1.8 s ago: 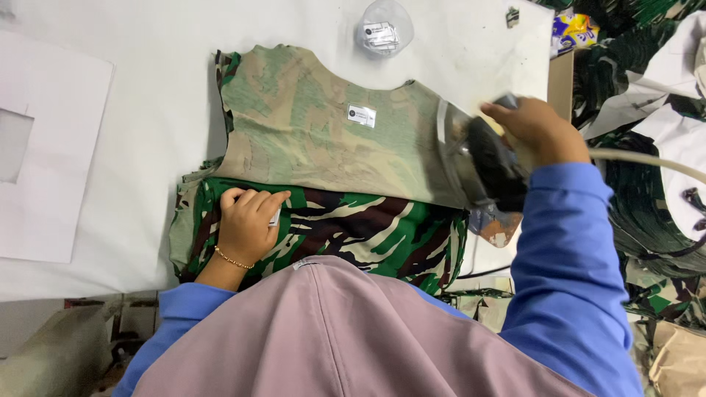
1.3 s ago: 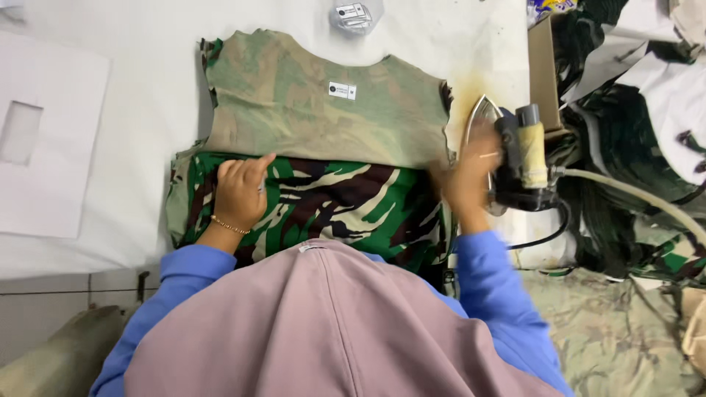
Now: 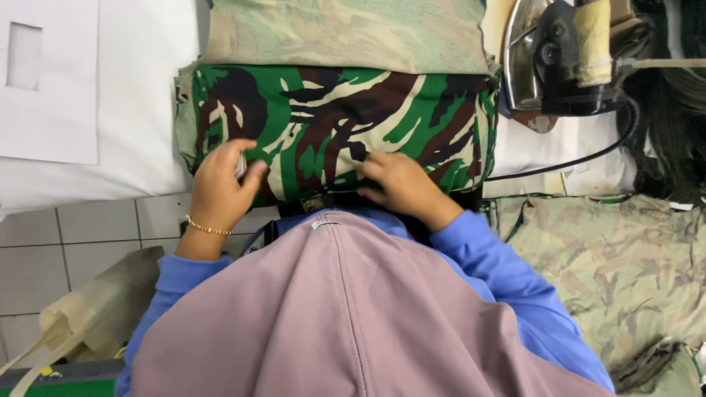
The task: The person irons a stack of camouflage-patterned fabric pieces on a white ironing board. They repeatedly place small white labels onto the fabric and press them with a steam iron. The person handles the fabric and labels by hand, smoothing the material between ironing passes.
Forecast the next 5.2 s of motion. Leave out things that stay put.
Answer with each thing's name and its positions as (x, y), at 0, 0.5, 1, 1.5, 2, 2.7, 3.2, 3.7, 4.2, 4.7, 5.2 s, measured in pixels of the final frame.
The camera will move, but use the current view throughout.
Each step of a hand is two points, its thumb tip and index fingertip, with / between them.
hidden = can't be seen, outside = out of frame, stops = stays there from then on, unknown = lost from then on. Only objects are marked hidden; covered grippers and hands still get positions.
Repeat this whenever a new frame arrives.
stack of small white labels: (240, 167) (258, 204) (223, 129) (243, 177) (320, 179) (318, 170) (351, 165) (247, 176) outside outside outside
camouflage fabric piece: (342, 132) (342, 137) (350, 124) (332, 126) (335, 119) (334, 119) (337, 120) (344, 127) (362, 45) (350, 8) outside
left hand: (261, 164)/(252, 146) (261, 197)/(265, 176) (224, 136)/(231, 112) (236, 172)/(245, 158) (326, 189)/(328, 164) (332, 187)/(328, 162) (350, 171)/(348, 162) (255, 182)/(258, 173) outside outside outside
right hand: (362, 195)/(364, 177) (432, 194)/(437, 170) (485, 136)/(476, 105) (454, 178)/(438, 150) (360, 177)/(369, 170) (361, 163)/(375, 161) (367, 155)/(377, 157) (437, 183)/(434, 171) (479, 40)/(474, 36) outside outside

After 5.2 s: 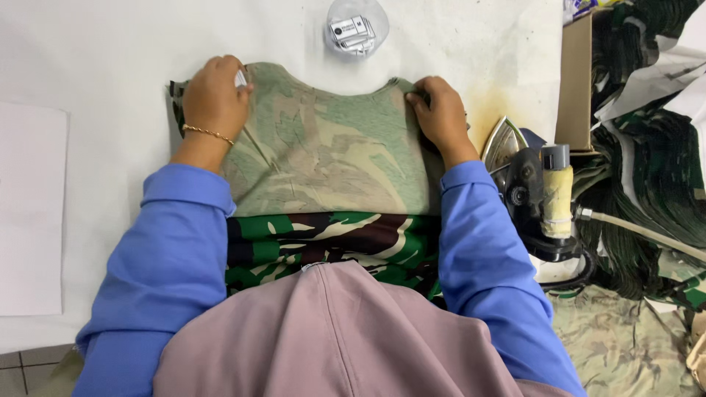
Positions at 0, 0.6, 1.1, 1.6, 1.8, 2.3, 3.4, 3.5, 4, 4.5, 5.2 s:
stack of small white labels: (239, 78) (295, 142) (298, 141) (288, 139) (287, 139) (285, 139) (274, 297) (272, 309) (258, 305) (299, 153) (316, 126)
small white label: hidden hidden hidden hidden hidden hidden hidden hidden (307, 300) (338, 132) (335, 124)
left hand: (245, 86)/(238, 78) (295, 153)/(290, 137) (301, 144)/(302, 133) (308, 150)/(292, 107) (308, 151)/(292, 106) (307, 152)/(290, 108) (278, 293)/(298, 259) (275, 306)/(293, 269) (269, 297)/(276, 265) (315, 166)/(309, 155) (325, 135)/(320, 118)
right hand: (411, 98)/(417, 92) (376, 159)/(371, 146) (345, 157)/(342, 128) (344, 169)/(354, 132) (376, 132)/(376, 94) (403, 151)/(429, 121) (303, 328)/(301, 309) (284, 352)/(283, 331) (310, 317)/(310, 315) (346, 138)/(348, 125) (344, 137)/(347, 115)

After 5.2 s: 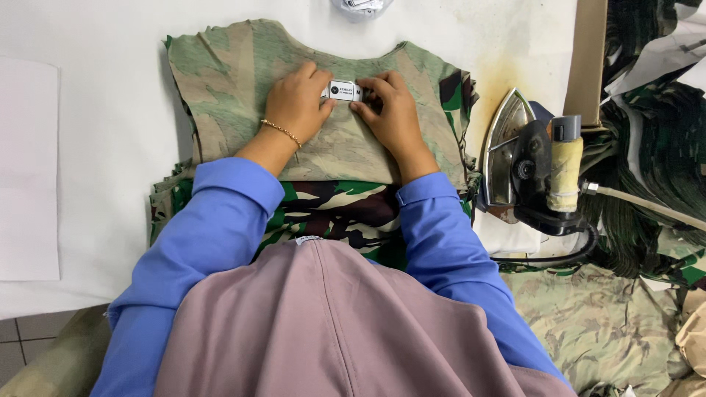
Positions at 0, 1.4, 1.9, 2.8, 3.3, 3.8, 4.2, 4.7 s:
steam iron: (536, 168) (422, 116) (394, 104) (538, 174) stops
stack of small white labels: (325, 92) (45, 271) (87, 267) (138, 292) (174, 383) (207, 333) (195, 168) (218, 61)
camouflage fabric piece: (336, 215) (336, 215) (336, 215) (336, 215) (328, 229) (329, 220) (343, 171) (339, 122)
left hand: (334, 101)/(329, 83) (19, 259)/(41, 246) (70, 252)/(89, 230) (161, 274)/(166, 270) (211, 368)/(196, 353) (210, 323)/(231, 318) (214, 162)/(216, 160) (224, 73)/(214, 77)
right hand: (354, 104)/(358, 80) (394, 120)/(417, 86) (372, 84)/(391, 79) (352, 235)/(351, 233) (246, 316)/(250, 312) (413, 280)/(411, 262) (475, 187)/(463, 170) (439, 92)/(447, 102)

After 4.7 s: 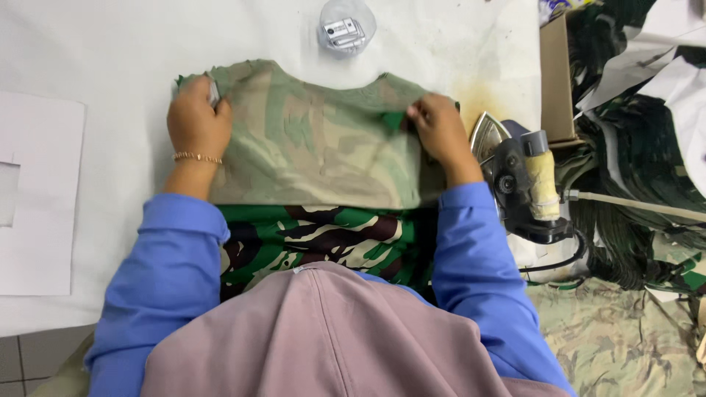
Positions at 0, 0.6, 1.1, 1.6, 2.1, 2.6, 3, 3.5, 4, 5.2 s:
stack of small white labels: (213, 92) (213, 86) (275, 134) (283, 114) (289, 119) (288, 119) (272, 149) (306, 247) (307, 256) (298, 241)
left hand: (219, 102)/(209, 105) (221, 99)/(212, 96) (275, 143)/(266, 132) (291, 120)/(284, 93) (289, 128)/(294, 93) (290, 121)/(292, 92) (277, 129)/(299, 126) (306, 229)/(321, 219) (307, 237)/(334, 214) (299, 220)/(326, 208)
right hand: (410, 110)/(418, 118) (403, 93)/(405, 87) (334, 151)/(332, 145) (337, 141)/(341, 111) (335, 137)/(333, 101) (359, 122)/(377, 90) (346, 179)/(341, 163) (311, 264)/(314, 247) (314, 265)/(323, 251) (311, 256)/(313, 257)

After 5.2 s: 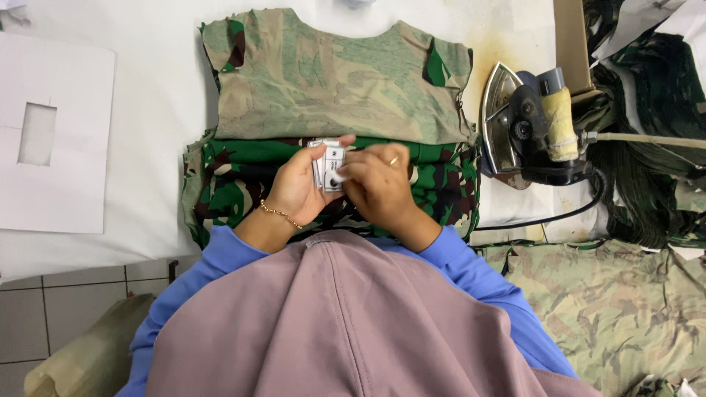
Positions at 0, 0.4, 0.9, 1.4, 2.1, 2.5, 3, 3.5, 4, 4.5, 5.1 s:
steam iron: (534, 128) (534, 128) (534, 128) (534, 128) (534, 128) (534, 128) (529, 129) (488, 88) (359, 59) (518, 107) (534, 136)
stack of small white labels: (325, 164) (284, 95) (325, 58) (326, 63) (327, 64) (328, 64) (137, 84) (119, 193) (159, 170) (131, 219) (159, 249)
camouflage fabric piece: (336, 196) (336, 196) (336, 196) (336, 196) (336, 196) (336, 196) (336, 196) (336, 196) (336, 196) (336, 196) (338, 181)
small white label: (334, 168) (364, 93) (349, 59) (349, 64) stops
left hand: (326, 146)/(351, 138) (318, 107)/(310, 98) (333, 75)/(331, 48) (335, 77)/(333, 51) (336, 76)/(333, 52) (335, 78)/(333, 55) (159, 78)/(173, 52) (101, 171)/(128, 156) (146, 150)/(169, 132) (110, 199)/(122, 176) (136, 237)/(156, 216)
right hand: (339, 175)/(341, 173) (377, 94)/(381, 87) (359, 57)/(360, 48) (358, 64)/(364, 50) (355, 68)/(357, 48) (355, 69)/(357, 50) (546, 101)/(577, 77) (501, 61)/(518, 55) (350, 24)/(379, 35) (520, 60)/(543, 88) (287, 215)/(289, 210)

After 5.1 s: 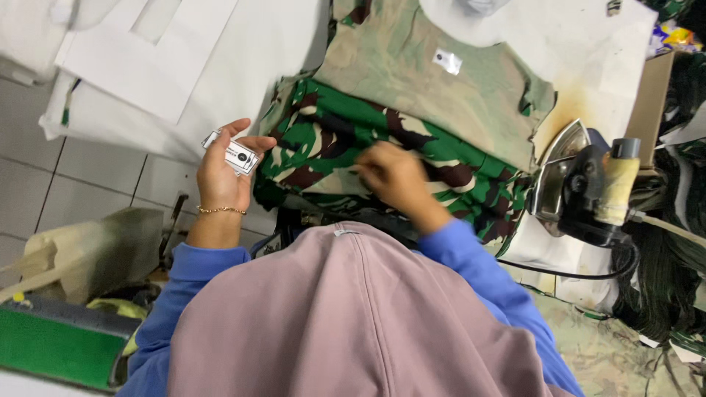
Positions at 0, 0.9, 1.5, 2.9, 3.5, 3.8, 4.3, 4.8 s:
stack of small white labels: (234, 153) (276, 163) (313, 19) outside (417, 48) (398, 33) (380, 69) (409, 121)
camouflage fabric piece: (392, 165) (399, 162) (420, 113) (427, 81) (434, 77) (438, 72) (438, 70) (448, 64)
left hand: (222, 134)/(243, 123) (305, 172)/(300, 166) (335, 2)/(337, 15) (354, 17)/outside (427, 60)/(425, 17) (418, 63)/(409, 5) (394, 84)/(390, 55) (408, 101)/(428, 105)
right hand: (355, 169)/(360, 164) (385, 196)/(385, 162) (556, 132)/(554, 116) (528, 73)/(537, 63) (479, 76)/(501, 46) unknown

